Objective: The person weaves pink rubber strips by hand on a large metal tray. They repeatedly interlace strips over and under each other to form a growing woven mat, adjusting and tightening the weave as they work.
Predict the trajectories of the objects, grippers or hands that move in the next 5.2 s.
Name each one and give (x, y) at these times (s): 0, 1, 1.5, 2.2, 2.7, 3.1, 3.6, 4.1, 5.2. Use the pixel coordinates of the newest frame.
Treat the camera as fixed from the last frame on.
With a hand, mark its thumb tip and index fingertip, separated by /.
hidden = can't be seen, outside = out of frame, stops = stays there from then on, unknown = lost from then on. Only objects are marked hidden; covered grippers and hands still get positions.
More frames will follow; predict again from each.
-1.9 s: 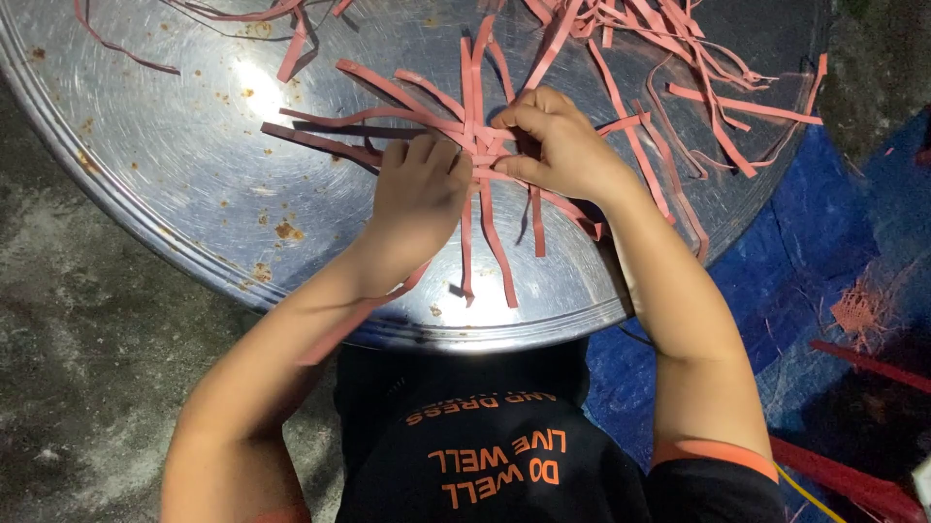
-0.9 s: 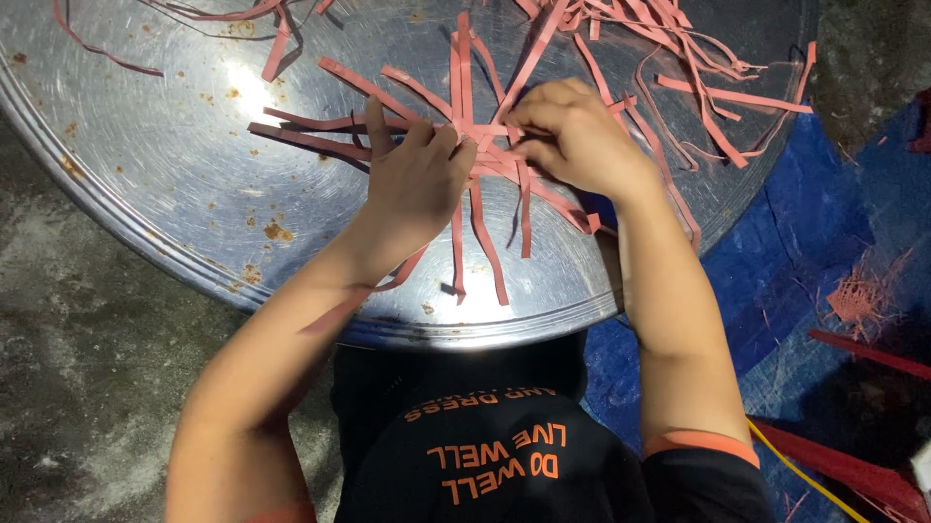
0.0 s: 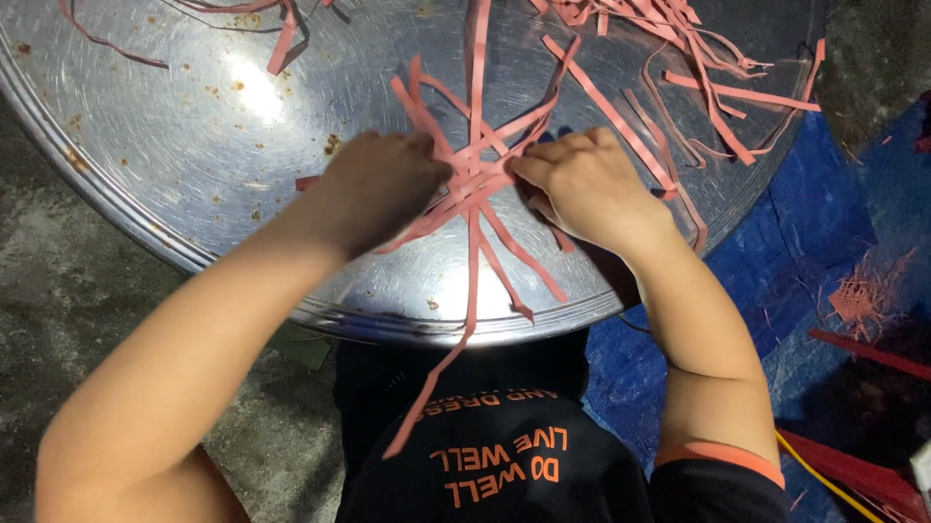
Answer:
woven mat of pink strips: (474, 174) (521, 161) (524, 169) (522, 174) (522, 177) (520, 175) (529, 176) (523, 180) (500, 185)
left hand: (421, 188)/(431, 195) (512, 218)/(488, 187) (508, 225)/(499, 178) (512, 226)/(508, 171) (511, 220)/(511, 169) (508, 223)/(508, 171) (511, 212)/(527, 146) (513, 222)/(524, 154) (437, 199)/(455, 180)
right hand: (534, 204)/(519, 169) (562, 145)/(547, 124) (549, 159)/(545, 142) (542, 166)/(544, 159) (530, 205)/(543, 151) (523, 206)/(536, 151) (563, 175)/(544, 159) (529, 215)/(533, 157) (510, 237)/(519, 151)

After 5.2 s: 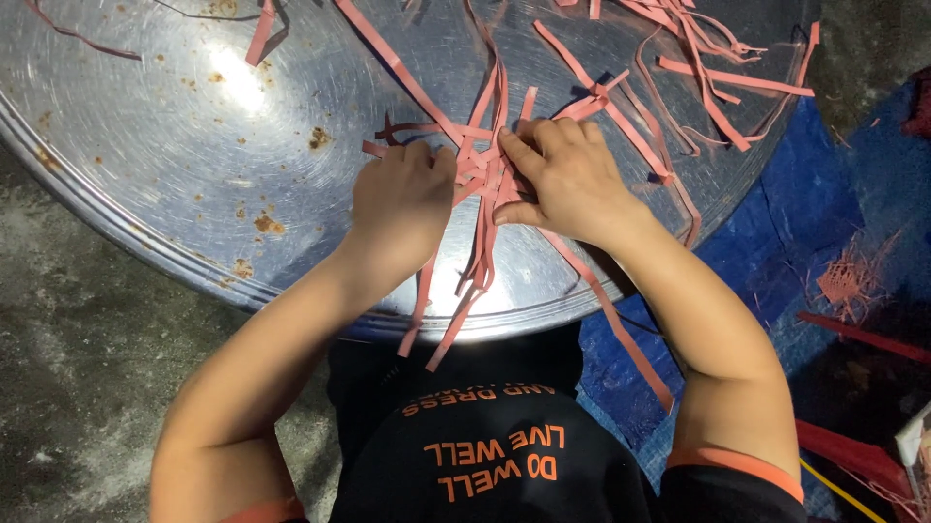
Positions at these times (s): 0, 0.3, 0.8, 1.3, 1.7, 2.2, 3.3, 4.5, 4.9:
left hand: (420, 187)/(438, 167) (472, 184)/(460, 160) (448, 168)/(445, 152) (469, 171)/(449, 168) (468, 160)/(452, 161) (448, 190)/(428, 205) (481, 187)/(454, 155) (495, 185)/(491, 153) (498, 191)/(483, 143)
right hand: (497, 224)/(504, 135) (497, 218)/(503, 129) (498, 213)/(501, 147) (493, 212)/(499, 159) (493, 211)/(500, 161) (488, 204)/(496, 148) (494, 210)/(499, 144) unknown

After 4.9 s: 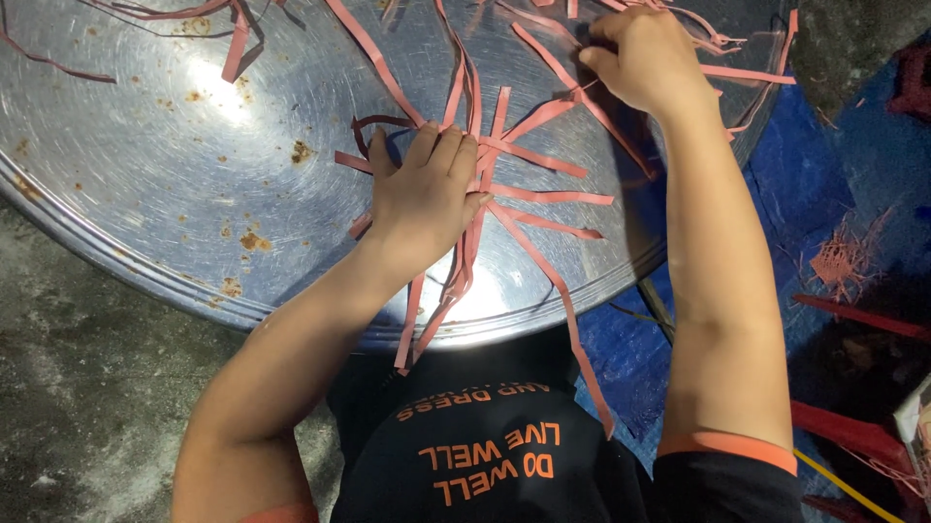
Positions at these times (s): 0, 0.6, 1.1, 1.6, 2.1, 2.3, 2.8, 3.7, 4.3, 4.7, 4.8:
pink rubber strip: hidden hidden (488, 69) (494, 76) (496, 78) (495, 79) (494, 84) (537, 131) (565, 98) (629, 131) (659, 137)
left hand: (485, 196)/(468, 149) (483, 196)/(465, 163) (485, 198)/(461, 165) (483, 197)/(470, 162) (487, 199)/(471, 165) (486, 196)/(473, 163) (487, 197)/(472, 165) (478, 189)/(478, 157) (495, 155)/(479, 152) (473, 166)/(504, 137) (478, 170)/(503, 140)
right hand: (589, 52)/(595, 39) (596, 22)/(602, 28) (468, 94)/(520, 94) (482, 91)/(507, 102) (486, 99)/(511, 93) (478, 92)/(495, 104) (472, 94)/(495, 102) (526, 149)/(556, 155) (561, 119)/(563, 130) (641, 136)/(638, 145) (663, 142)/(670, 160)

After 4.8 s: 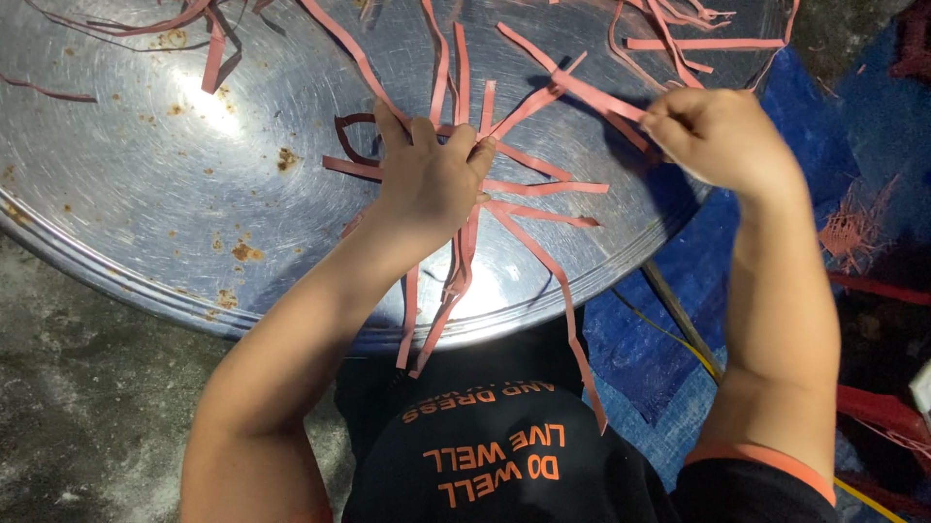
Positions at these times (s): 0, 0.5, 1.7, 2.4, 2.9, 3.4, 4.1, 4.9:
pink rubber strip: (643, 118) (560, 145) (550, 148) (654, 165) (678, 151) (584, 143) (599, 94) (513, 143)
left hand: (462, 163)/(484, 131) (476, 188)/(481, 134) (479, 197)/(469, 140) (480, 199)/(480, 135) (476, 200)/(479, 139) (480, 201)/(478, 145) (488, 200)/(474, 116) (483, 199)/(445, 166)
right hand: (647, 122)/(656, 140) (534, 164)/(542, 155) (525, 164)/(561, 167) (630, 160)/(644, 184) (656, 144)/(692, 166) (576, 144)/(571, 149) (584, 103)/(582, 102) (483, 124)/(495, 123)

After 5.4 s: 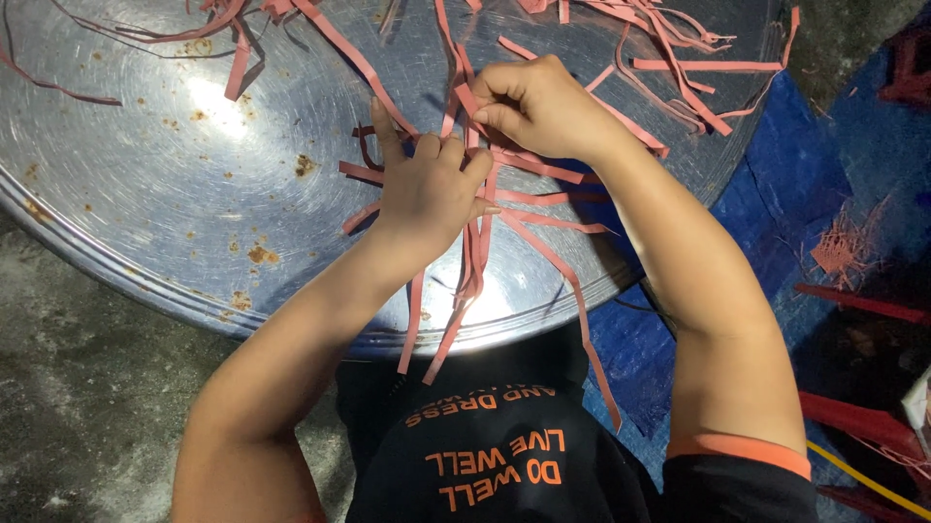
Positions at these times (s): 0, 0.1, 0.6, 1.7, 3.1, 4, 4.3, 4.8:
pink rubber strip: (502, 138) (495, 132) (481, 100) (476, 115) (465, 124) (465, 128) (467, 128) (472, 136)
left hand: (488, 206)/(468, 163) (489, 207)/(467, 164) (492, 210)/(461, 163) (484, 184)/(457, 164) (452, 107)/(452, 107) (428, 79)/(340, 13) (436, 145)/(448, 144) (433, 154)/(449, 160)
right hand: (473, 110)/(488, 116) (467, 101)/(483, 109) (475, 77)/(478, 99) (474, 90)/(480, 104) (483, 104)/(459, 105) (479, 97)/(475, 109) (481, 100)/(474, 103) (491, 144)/(489, 139)

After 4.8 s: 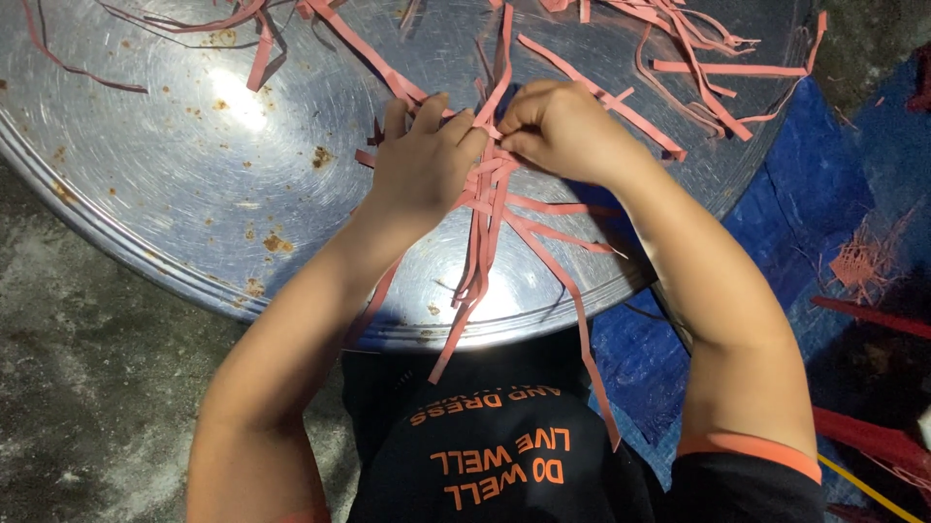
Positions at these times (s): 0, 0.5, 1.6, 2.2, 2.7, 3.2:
pink rubber strip: (486, 131) (484, 133) (465, 137) (465, 136) (464, 133) (472, 137)
left hand: (446, 147)/(461, 154) (453, 142)/(476, 131) (419, 195)/(422, 203) (461, 180)/(439, 192) (468, 200)/(436, 189) (475, 198)/(462, 168)
right hand: (504, 140)/(502, 135) (503, 171)/(504, 140) (485, 195)/(495, 135) (482, 194)/(488, 135) (496, 210)/(487, 133) (502, 231)/(493, 145)

